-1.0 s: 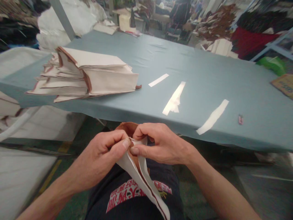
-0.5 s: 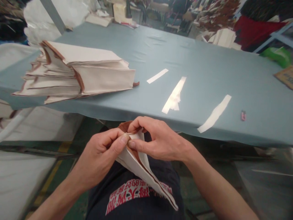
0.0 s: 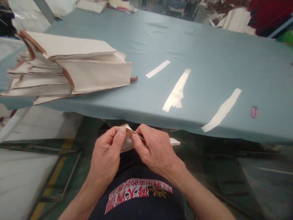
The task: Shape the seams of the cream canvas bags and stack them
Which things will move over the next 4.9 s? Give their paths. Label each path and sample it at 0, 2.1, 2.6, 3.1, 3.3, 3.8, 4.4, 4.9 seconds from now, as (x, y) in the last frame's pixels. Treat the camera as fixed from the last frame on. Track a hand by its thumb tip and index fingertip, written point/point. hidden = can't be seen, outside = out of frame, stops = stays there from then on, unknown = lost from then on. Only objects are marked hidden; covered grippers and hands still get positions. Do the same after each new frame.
cream canvas bag with brown trim: (130, 138) (152, 109) (147, 106) (146, 127) (145, 141) (120, 172) (118, 164) (118, 168)
white fabric strip: (158, 69) (158, 69) (153, 66) (146, 95) (144, 113) (118, 142) (132, 143) (131, 155)
left hand: (128, 128)/(131, 134) (148, 95)/(143, 106) (145, 92)/(143, 101) unknown
right hand: (134, 134)/(137, 142) (160, 75)/(164, 76) (154, 70)/(154, 73) (162, 77)/(149, 83) (164, 99)/(148, 106) (135, 136)/(132, 133) (134, 139)/(134, 149) (131, 152)/(134, 161)

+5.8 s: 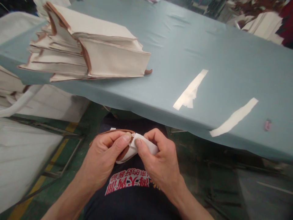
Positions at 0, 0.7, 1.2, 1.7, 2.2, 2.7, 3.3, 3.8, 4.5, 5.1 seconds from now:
cream canvas bag with brown trim: (127, 150) (127, 144) (130, 145) (125, 136) (127, 143) (124, 145) (123, 145) (128, 143) (124, 140) (130, 145)
white fabric strip: (145, 144) (143, 140) (147, 143) (143, 139) (137, 150) (137, 150) (134, 143) (143, 140) (146, 160) (159, 142)
left hand: (132, 135)/(132, 145) (132, 132)/(133, 139) (132, 143)/(132, 142) (134, 138)/(136, 141) (130, 136)/(130, 140) (126, 139)/(131, 142) (129, 132)/(125, 138) (123, 126)/(122, 129) (127, 126)/(122, 130) (134, 136)/(129, 140)
right hand: (139, 139)/(143, 148) (135, 135)/(141, 142) (135, 139)/(142, 145) (133, 136)/(139, 143) (129, 132)/(138, 140) (134, 133)/(139, 143) (130, 146)/(137, 148) (153, 147)/(154, 150) (161, 175)/(147, 162) (182, 154)/(162, 155)

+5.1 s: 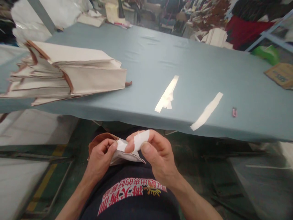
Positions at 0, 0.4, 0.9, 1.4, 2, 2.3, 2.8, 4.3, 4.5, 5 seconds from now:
cream canvas bag with brown trim: (118, 153) (112, 156) (109, 155) (111, 158) (112, 158) (113, 158) (115, 155) (119, 147) (120, 144) (127, 147)
white fabric strip: (135, 142) (128, 145) (117, 148) (120, 150) (121, 151) (121, 152) (123, 152) (127, 158) (129, 153) (132, 148)
left hand: (121, 143)/(118, 149) (113, 144)/(113, 150) (110, 139)/(114, 144) (117, 140)/(117, 151) (117, 143)/(116, 155) (117, 143)/(114, 158) (117, 146)/(118, 154) (120, 152)/(125, 156) (124, 147)/(127, 152) (123, 144)/(128, 147)
right hand: (141, 144)/(134, 151) (131, 135)/(135, 144) (116, 147)/(117, 152) (117, 148)/(124, 152) (118, 149)/(124, 152) (116, 150)/(125, 152) (121, 149)/(127, 152) (122, 148)/(132, 155) (129, 139)/(133, 148) (133, 130)/(135, 142)

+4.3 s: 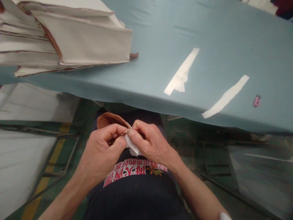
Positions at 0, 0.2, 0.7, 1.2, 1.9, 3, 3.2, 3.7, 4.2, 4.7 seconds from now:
cream canvas bag with brown trim: (123, 131) (124, 128) (132, 132) (132, 147) (133, 149) (138, 136) (137, 138) (130, 139) (127, 147) (127, 146)
white fabric strip: (132, 144) (134, 139) (138, 134) (134, 158) (130, 152) (136, 151) (137, 156) (132, 163) (136, 170) (134, 171)
left hand: (124, 137)/(129, 142) (128, 133)/(132, 138) (128, 129)/(133, 132) (126, 142)/(133, 152) (118, 139)/(125, 136) (124, 141)/(136, 138) (122, 144)/(137, 140) (118, 151)/(133, 148) (117, 147)/(123, 162) (128, 153)/(126, 164)
right hand: (127, 133)/(137, 141) (134, 123)/(139, 133) (139, 113)/(141, 127) (131, 138)/(145, 139) (125, 142)/(139, 139) (136, 140)/(142, 138) (132, 147)/(140, 139) (119, 138)/(143, 150) (131, 154)/(143, 154) (136, 149)/(146, 156)

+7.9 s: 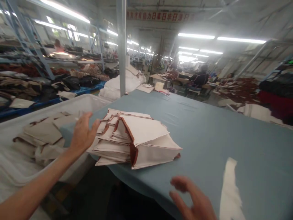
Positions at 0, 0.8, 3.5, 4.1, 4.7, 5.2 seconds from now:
cream canvas bag with brown trim: (149, 139) (149, 137) outside outside outside outside
left hand: (99, 120)/(95, 114) (140, 148)/(138, 148) outside outside outside outside
right hand: (168, 180)/(168, 170) (157, 122)/(153, 124) outside outside outside unknown

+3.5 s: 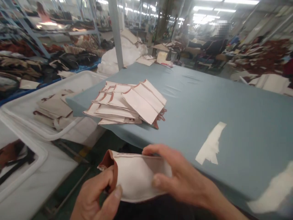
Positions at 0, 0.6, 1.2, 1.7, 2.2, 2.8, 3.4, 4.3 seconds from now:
cream canvas bag with brown trim: (135, 177) (169, 211) (171, 207) (161, 210) (164, 217) (166, 211) (164, 203) (163, 199)
left hand: (116, 185)/(112, 202) (153, 216)/(158, 207) (168, 212)/(174, 219) outside outside outside (170, 215)/outside (170, 210)/(175, 219)
right hand: (149, 171)/(145, 150) (191, 215)/(191, 218) outside outside outside outside (175, 209)/(177, 217) (176, 209)/(177, 217)

